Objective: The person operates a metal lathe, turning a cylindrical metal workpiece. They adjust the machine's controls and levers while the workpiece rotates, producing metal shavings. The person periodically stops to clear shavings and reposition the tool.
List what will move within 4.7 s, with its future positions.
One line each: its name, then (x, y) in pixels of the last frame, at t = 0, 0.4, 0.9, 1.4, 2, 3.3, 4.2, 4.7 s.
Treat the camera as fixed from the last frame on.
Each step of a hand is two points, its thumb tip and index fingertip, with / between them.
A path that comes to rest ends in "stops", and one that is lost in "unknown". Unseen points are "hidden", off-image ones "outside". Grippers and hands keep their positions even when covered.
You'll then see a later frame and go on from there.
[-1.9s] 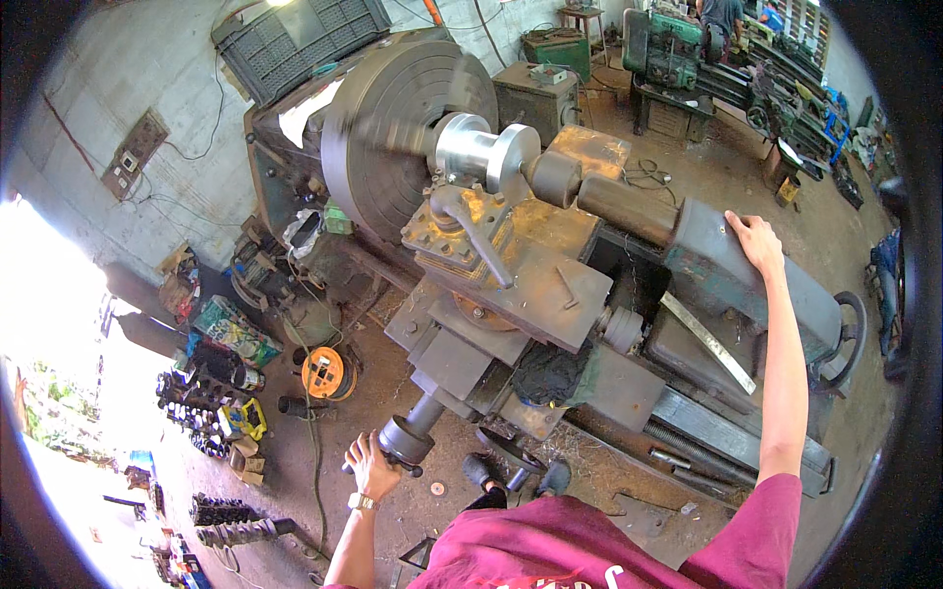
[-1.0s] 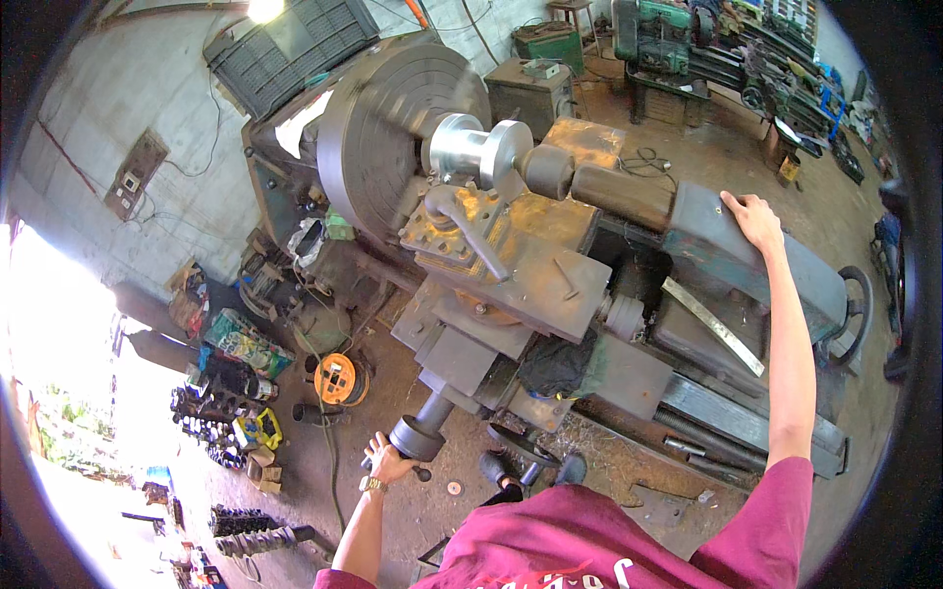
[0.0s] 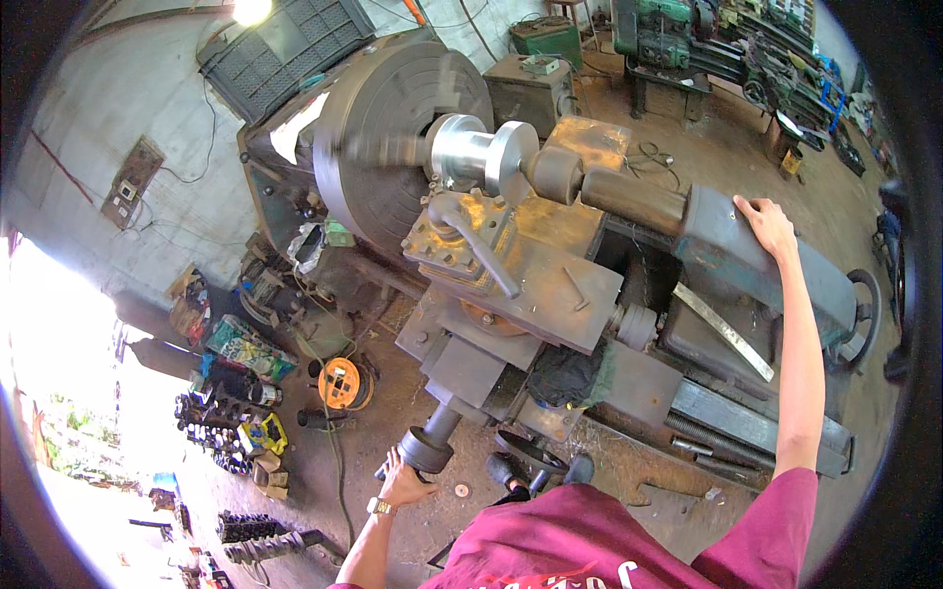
left hand: (439, 489)/(412, 446) (443, 486)/(411, 445) (424, 480)/(412, 465) (421, 487)/(419, 462) (408, 468)/(404, 457) (396, 461)/(412, 458) (440, 480)/(392, 464) (441, 483)/(395, 461)

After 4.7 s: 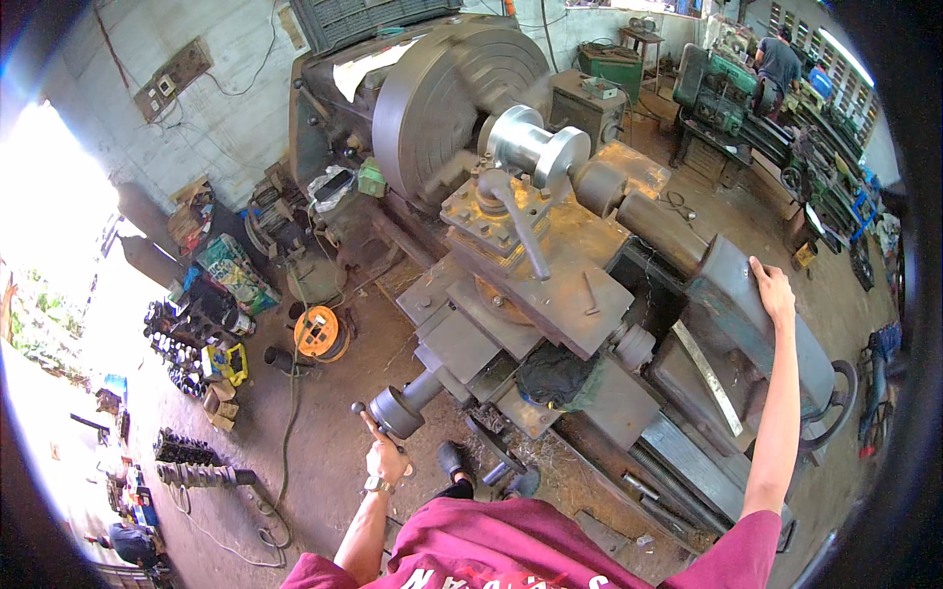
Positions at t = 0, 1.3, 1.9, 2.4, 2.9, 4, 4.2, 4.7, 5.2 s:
left hand: (399, 452)/(361, 418) (405, 453)/(380, 415) (392, 458)/(371, 418) (386, 456)/(371, 417) (370, 454)/(368, 437) (359, 422)/(362, 417) (358, 414)/(359, 400) (394, 449)/(363, 407) (398, 444)/(366, 406)
right hand: (754, 258)/(762, 271) (760, 250)/(758, 252) (755, 258)/(762, 269) stops

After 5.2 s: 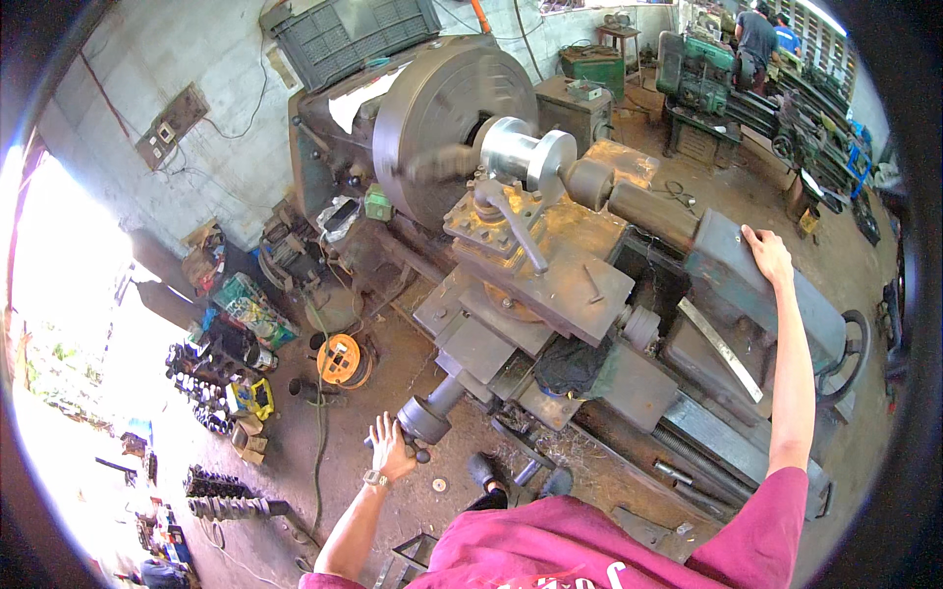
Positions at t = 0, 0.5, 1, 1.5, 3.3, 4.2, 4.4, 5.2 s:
cross-slide crank handle with round dial: (413, 433) (412, 432) (415, 431) (413, 433) (427, 412) (421, 425) (415, 430) (411, 430)
left hand: (428, 453)/(393, 420) (422, 446)/(399, 422) (417, 444)/(399, 425) (415, 448)/(407, 443) (415, 413)/(423, 410) (406, 425)/(424, 436) (393, 422)/(421, 443) (429, 474)/(390, 441)
right hand: (746, 227)/(756, 238) (746, 228)/(757, 239) (746, 228)/(755, 242) (745, 229)/(755, 242) (676, 199)/(677, 184) (755, 233)/(753, 218) (749, 224)/(759, 229) (745, 227)/(754, 239)

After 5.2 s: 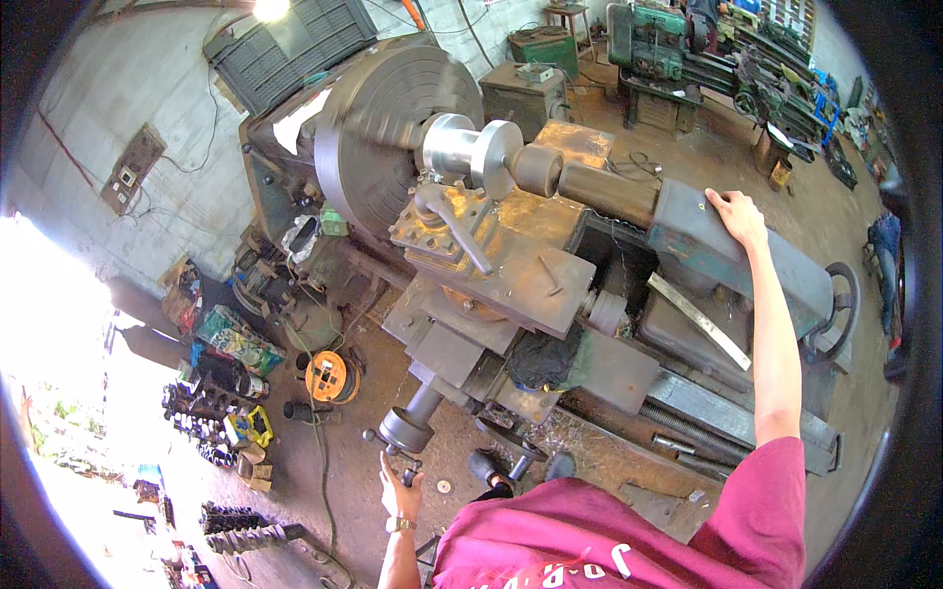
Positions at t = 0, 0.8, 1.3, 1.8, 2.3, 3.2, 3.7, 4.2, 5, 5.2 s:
left hand: (423, 481)/(379, 453) (411, 476)/(386, 444) (406, 475)/(381, 440) (391, 478)/(390, 453) (390, 477)/(392, 456) (376, 451)/(374, 446) (374, 441)/(374, 432) (380, 436)/(375, 428) (377, 428)/(378, 428) (386, 455)/(377, 432)

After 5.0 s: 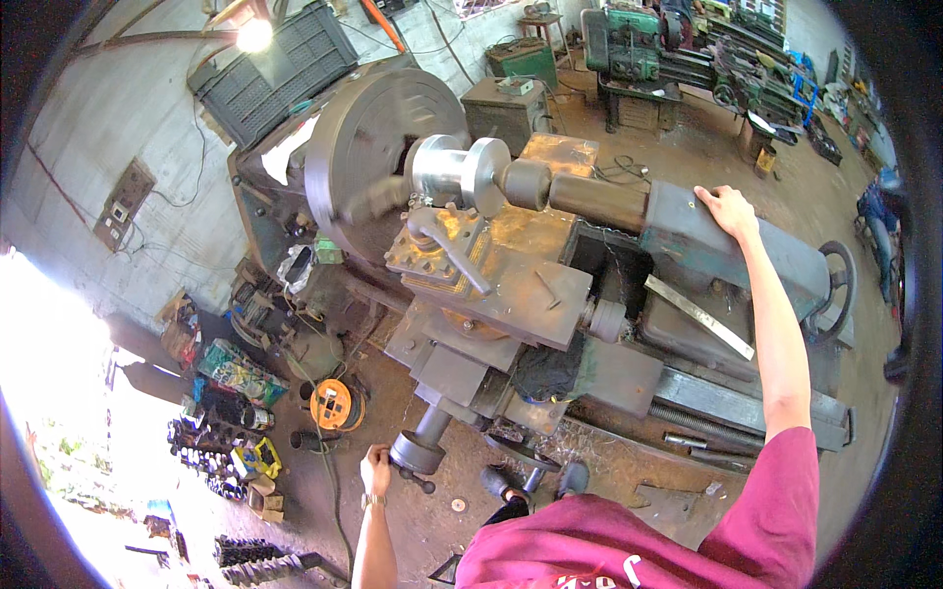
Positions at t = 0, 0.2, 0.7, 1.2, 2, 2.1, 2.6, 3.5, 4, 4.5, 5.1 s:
left hand: (387, 452)/(388, 452) (398, 479)/(388, 456) (415, 478)/(399, 459) (423, 477)/(402, 458) (421, 462)/(413, 456) (425, 453)/(415, 448) (417, 448)/(408, 445) (391, 461)/(408, 467) (410, 477)/(396, 466) (434, 500)/(397, 478) (434, 491)/(418, 476)

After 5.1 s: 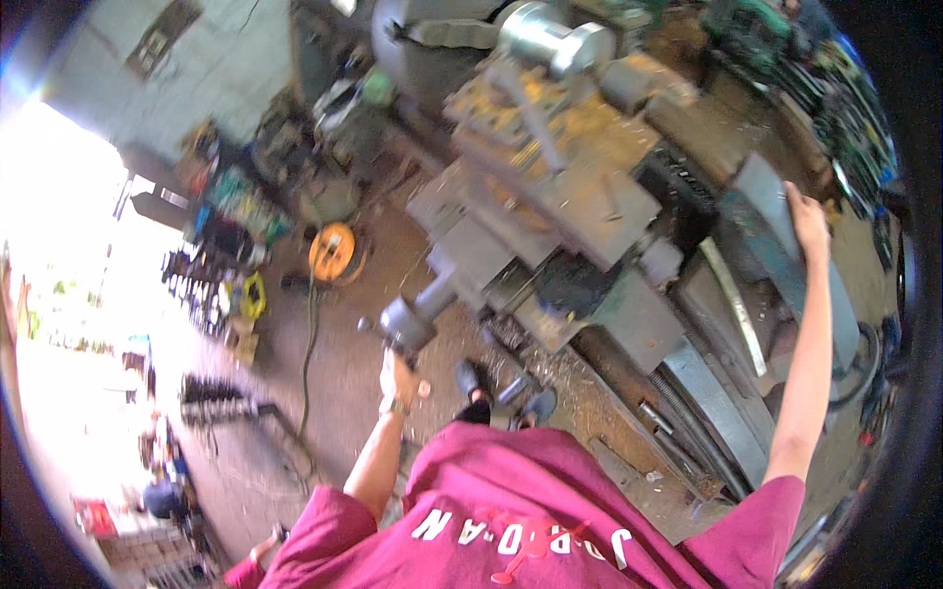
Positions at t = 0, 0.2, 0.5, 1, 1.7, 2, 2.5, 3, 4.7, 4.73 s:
left hand: (411, 368)/(400, 348) (422, 371)/(406, 358) (418, 371)/(373, 341) (409, 368)/(372, 331) (384, 367)/(392, 342) (381, 366)/(380, 338) (375, 353)/(381, 347) (371, 350)/(377, 344) (373, 326)/(373, 323) (373, 325)/(374, 321)
right hand: (789, 183)/(799, 200) (793, 188)/(798, 191) (791, 185)/(800, 199) (788, 185)/(795, 205) (787, 186)/(794, 205) (787, 187)/(795, 207) (788, 189)/(794, 208) (790, 190)/(793, 212) (507, 384)/(515, 369) (505, 382)/(514, 370)

